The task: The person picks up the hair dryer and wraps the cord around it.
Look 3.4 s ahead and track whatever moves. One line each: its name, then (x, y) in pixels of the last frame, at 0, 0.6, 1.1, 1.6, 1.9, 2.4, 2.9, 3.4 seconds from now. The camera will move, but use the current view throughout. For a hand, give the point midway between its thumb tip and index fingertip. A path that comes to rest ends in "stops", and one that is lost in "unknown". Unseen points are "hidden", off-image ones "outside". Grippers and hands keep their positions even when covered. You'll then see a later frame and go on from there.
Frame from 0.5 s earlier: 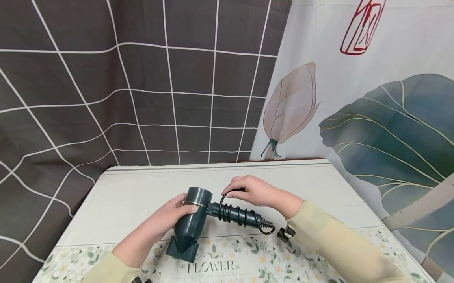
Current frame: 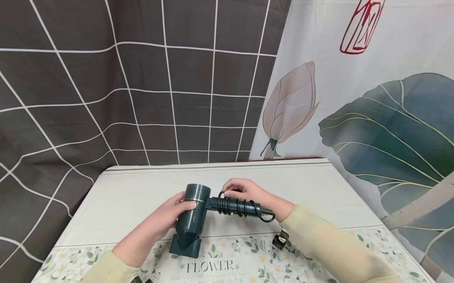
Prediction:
dark green hair dryer with black cord: (199, 209) (202, 201) (204, 199) (206, 199) (207, 200) (209, 202) stops
left hand: (197, 198) (198, 193) (198, 191) (201, 191) (202, 192) (204, 194) stops
right hand: (226, 194) (220, 202) (218, 203) (220, 204) (221, 205) (221, 208) (222, 209) (220, 214)

